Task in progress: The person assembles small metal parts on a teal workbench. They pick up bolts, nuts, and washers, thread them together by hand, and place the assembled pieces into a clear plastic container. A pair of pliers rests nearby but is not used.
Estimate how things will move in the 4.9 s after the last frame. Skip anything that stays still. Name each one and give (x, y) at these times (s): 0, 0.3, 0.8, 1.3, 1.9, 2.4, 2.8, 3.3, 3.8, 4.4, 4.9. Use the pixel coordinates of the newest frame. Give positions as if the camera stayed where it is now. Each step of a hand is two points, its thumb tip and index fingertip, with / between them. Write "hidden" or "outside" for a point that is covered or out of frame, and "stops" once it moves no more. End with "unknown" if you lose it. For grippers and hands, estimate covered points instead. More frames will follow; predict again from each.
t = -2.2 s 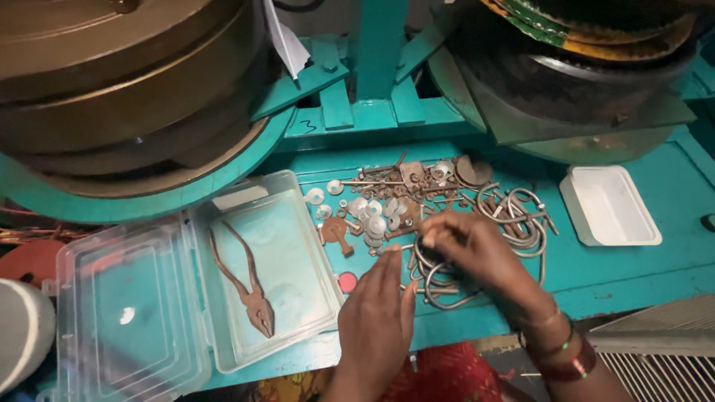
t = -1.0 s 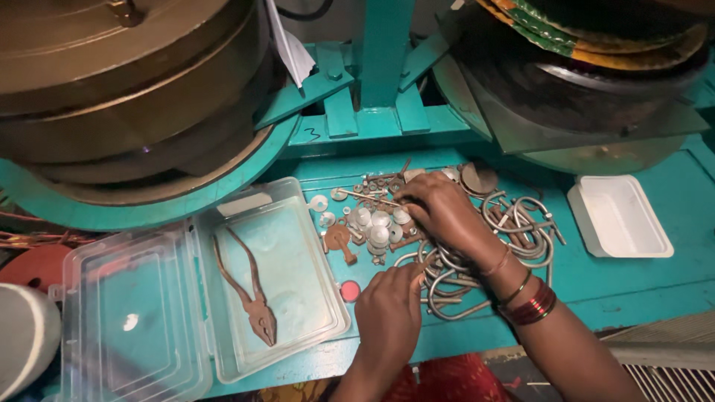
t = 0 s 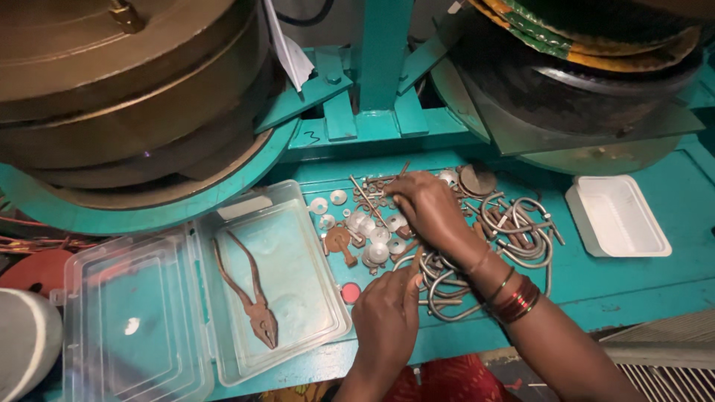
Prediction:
rusty threaded bolt: (416, 261) (411, 256) (406, 253) (402, 255) (400, 254) (402, 257) (401, 253) (397, 255) stops
small rusty nut: hidden hidden hidden (411, 230) (405, 239) (403, 241) (402, 242) (401, 244) (402, 239) (396, 240) (401, 246)
left hand: (416, 276)/(413, 272) (413, 273)/(409, 260) (411, 274)/(404, 259) (402, 272)/(407, 259) (400, 272)/(405, 257) (405, 274)/(405, 254) (401, 274)/(404, 256) (398, 273)/(404, 258) stops
right hand: (395, 198)/(389, 190) (392, 198)/(380, 191) (385, 214)/(381, 201) (419, 228)/(405, 219) (416, 242)/(402, 231) (404, 242)/(425, 240) (417, 215)/(404, 228) (408, 217)/(399, 231) (415, 214)/(397, 224) (406, 232)/(389, 240) (405, 239)/(394, 240)

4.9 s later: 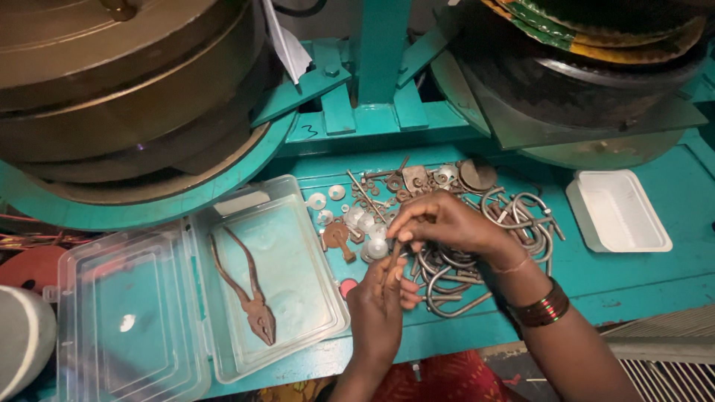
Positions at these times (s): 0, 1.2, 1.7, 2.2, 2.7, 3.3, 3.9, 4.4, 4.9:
rusty threaded bolt: (394, 254) (400, 250) (408, 213) (415, 193) (412, 198) stops
small rusty nut: (399, 241) (404, 238) (415, 208) (422, 189) (418, 196) stops
left hand: (400, 269)/(404, 257) (402, 268)/(408, 250) (390, 231)/(394, 209) (397, 211)/(406, 185) (391, 217)/(407, 192) (392, 210)/(400, 192) stops
right hand: (403, 234)/(392, 235) (416, 231)/(403, 228) (428, 207)/(418, 202) (437, 183)/(426, 182) (431, 188)/(422, 201) (437, 196)/(420, 177) (426, 185)/(420, 189) (428, 190)/(408, 205) (436, 196)/(428, 173)

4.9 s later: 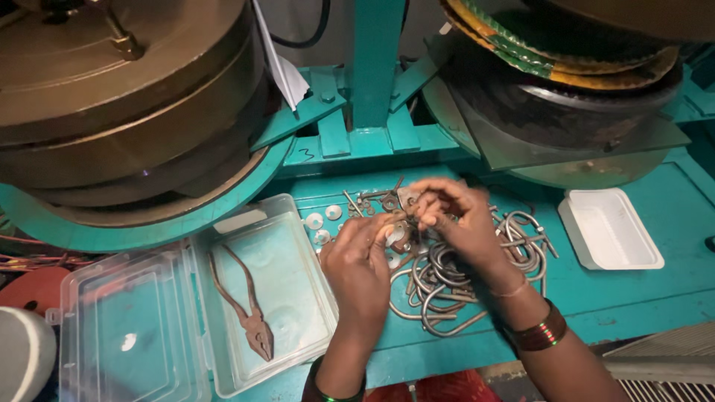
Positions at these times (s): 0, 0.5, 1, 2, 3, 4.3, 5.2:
right hand: (425, 216)/(417, 195) (421, 226)/(416, 213) (415, 214)/(412, 219) (422, 222)/(413, 211) (425, 213)/(410, 202) (411, 216)/(404, 231) (410, 216)/(412, 225)

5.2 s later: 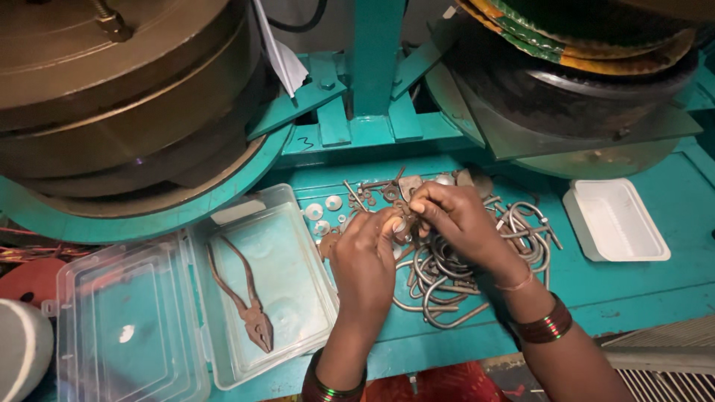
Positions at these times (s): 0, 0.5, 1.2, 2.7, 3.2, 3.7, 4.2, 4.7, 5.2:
left hand: (396, 222)/(396, 209) (395, 214)/(394, 223) (411, 221)/(399, 212) (410, 219)/(398, 215) (399, 215)/(392, 204) (432, 231)/(406, 214) (411, 214)/(402, 216) (401, 215)/(402, 226) (417, 229)/(398, 222)

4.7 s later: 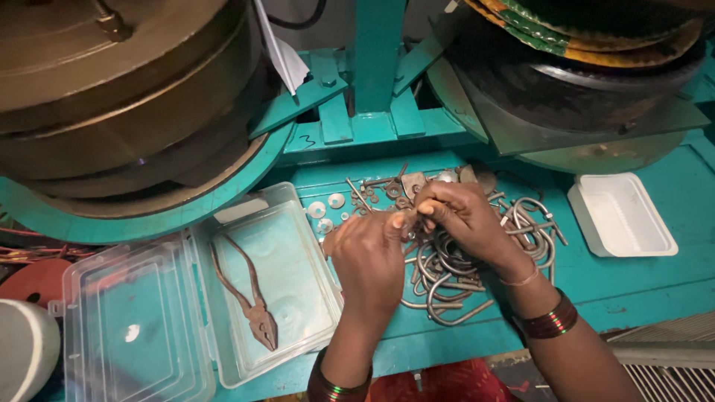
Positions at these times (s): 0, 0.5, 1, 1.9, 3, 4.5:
left hand: (402, 211)/(403, 223) (418, 225)/(398, 218) (397, 212)/(390, 220) (408, 222)/(387, 196) (418, 223)/(383, 199) (414, 221)/(399, 215)

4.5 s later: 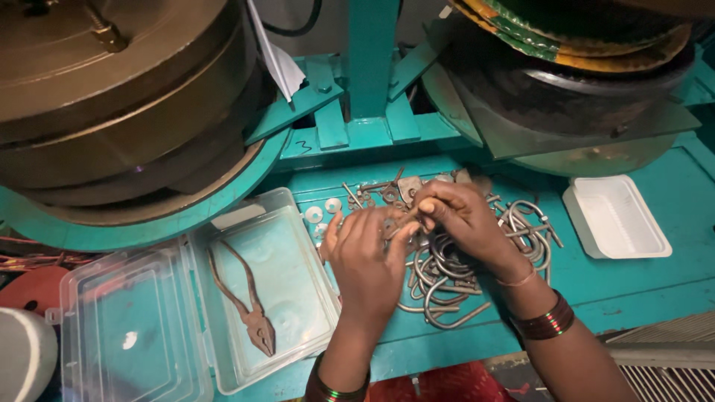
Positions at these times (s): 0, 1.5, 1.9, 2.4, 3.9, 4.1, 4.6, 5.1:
left hand: (411, 224)/(396, 218) (410, 220)/(401, 218) (400, 216)/(391, 214) (403, 221)/(382, 202) (397, 217)/(395, 210) (398, 219)/(395, 224) (396, 216)/(395, 226) (423, 230)/(395, 209)
right hand: (422, 204)/(419, 214) (426, 207)/(422, 214) (426, 204)/(420, 212) (430, 200)/(424, 207) (428, 204)/(421, 209) (430, 206)/(420, 210) (432, 202)/(423, 207) (435, 197)/(429, 202)

